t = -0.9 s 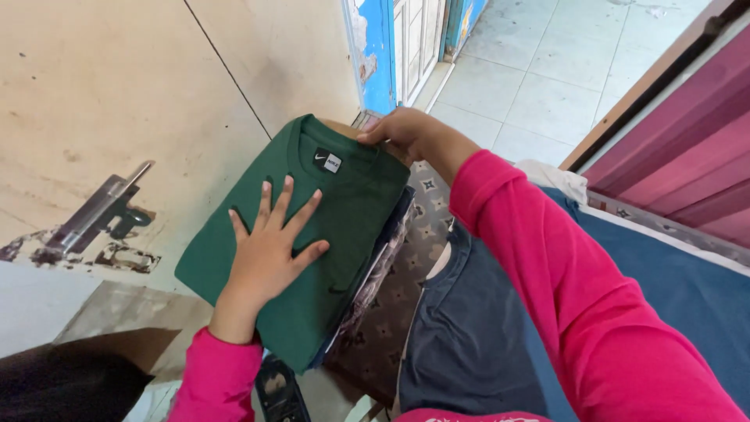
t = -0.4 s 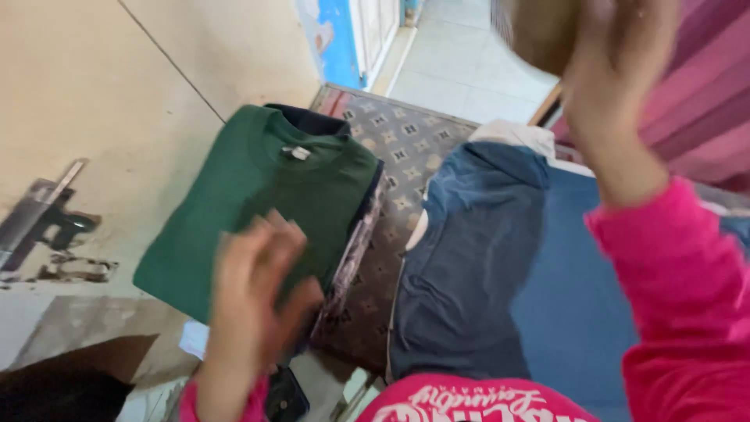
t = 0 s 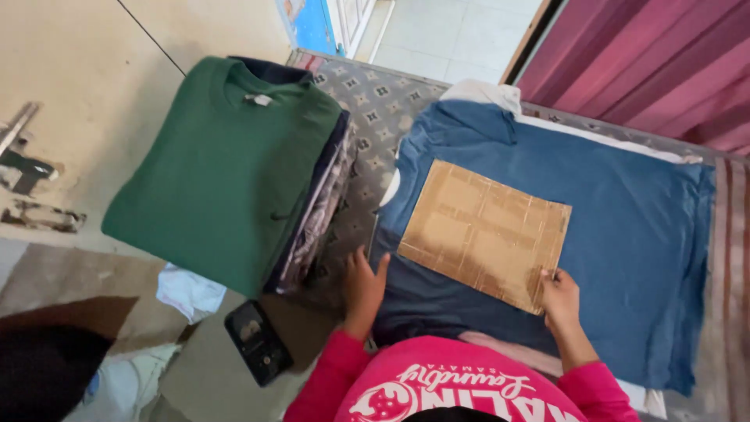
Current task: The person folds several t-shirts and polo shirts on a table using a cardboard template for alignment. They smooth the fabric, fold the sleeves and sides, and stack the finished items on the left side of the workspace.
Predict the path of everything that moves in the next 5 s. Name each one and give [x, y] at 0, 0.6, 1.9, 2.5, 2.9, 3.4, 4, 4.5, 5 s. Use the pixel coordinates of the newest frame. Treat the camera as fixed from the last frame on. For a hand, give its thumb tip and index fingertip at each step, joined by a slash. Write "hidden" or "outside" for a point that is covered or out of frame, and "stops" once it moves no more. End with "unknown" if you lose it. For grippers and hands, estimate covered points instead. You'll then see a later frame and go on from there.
brown cardboard folding template: [486, 234] [527, 239] [527, 239] [527, 239] [502, 247] [475, 226] [471, 216] [437, 193] [437, 193]
blue t-shirt with white and pink panels: [551, 240] [547, 235] [545, 233] [552, 239] [555, 245] [562, 256] [558, 246] [536, 235] [533, 225]
left hand: [386, 255]/[362, 245] [385, 241]/[373, 242] [371, 267]/[359, 266] [428, 190]/[426, 167] [407, 211]/[393, 184] [385, 309]/[376, 308] [406, 340]/[401, 335] [384, 294]/[406, 292] [405, 213]/[424, 205]
right hand: [542, 265]/[540, 266] [653, 354]/[692, 365] [717, 400]/[720, 410] [640, 327]/[656, 320] [521, 291]/[552, 283] [518, 249]/[537, 241] [514, 241]/[542, 229] [567, 336]/[560, 305] [730, 332]/[726, 315]

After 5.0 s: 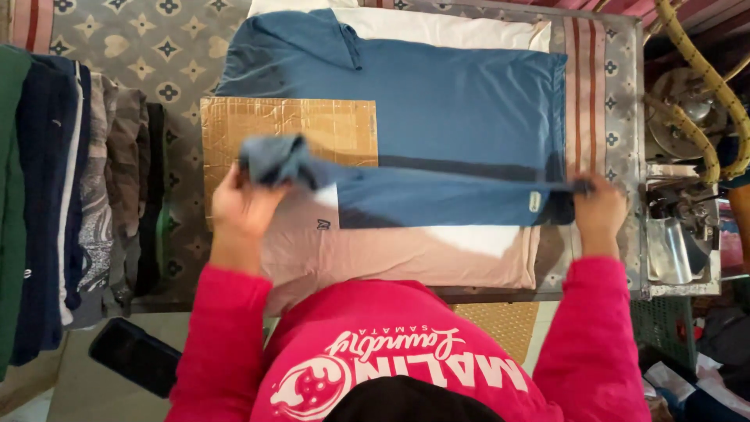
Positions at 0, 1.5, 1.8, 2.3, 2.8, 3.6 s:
blue t-shirt with white and pink panels: [404, 135] [417, 160] [412, 176] [402, 180] [407, 176] [392, 164]
left hand: [234, 169]/[255, 152] [264, 96]/[269, 77] [276, 167]/[289, 164] [304, 201]/[315, 192] [312, 161]/[288, 136] [335, 190]/[323, 143]
right hand: [575, 196]/[572, 181] [585, 93]/[579, 85] [580, 146]/[569, 137] [558, 129]/[572, 104] [551, 144]/[570, 137] [502, 153]/[510, 130]

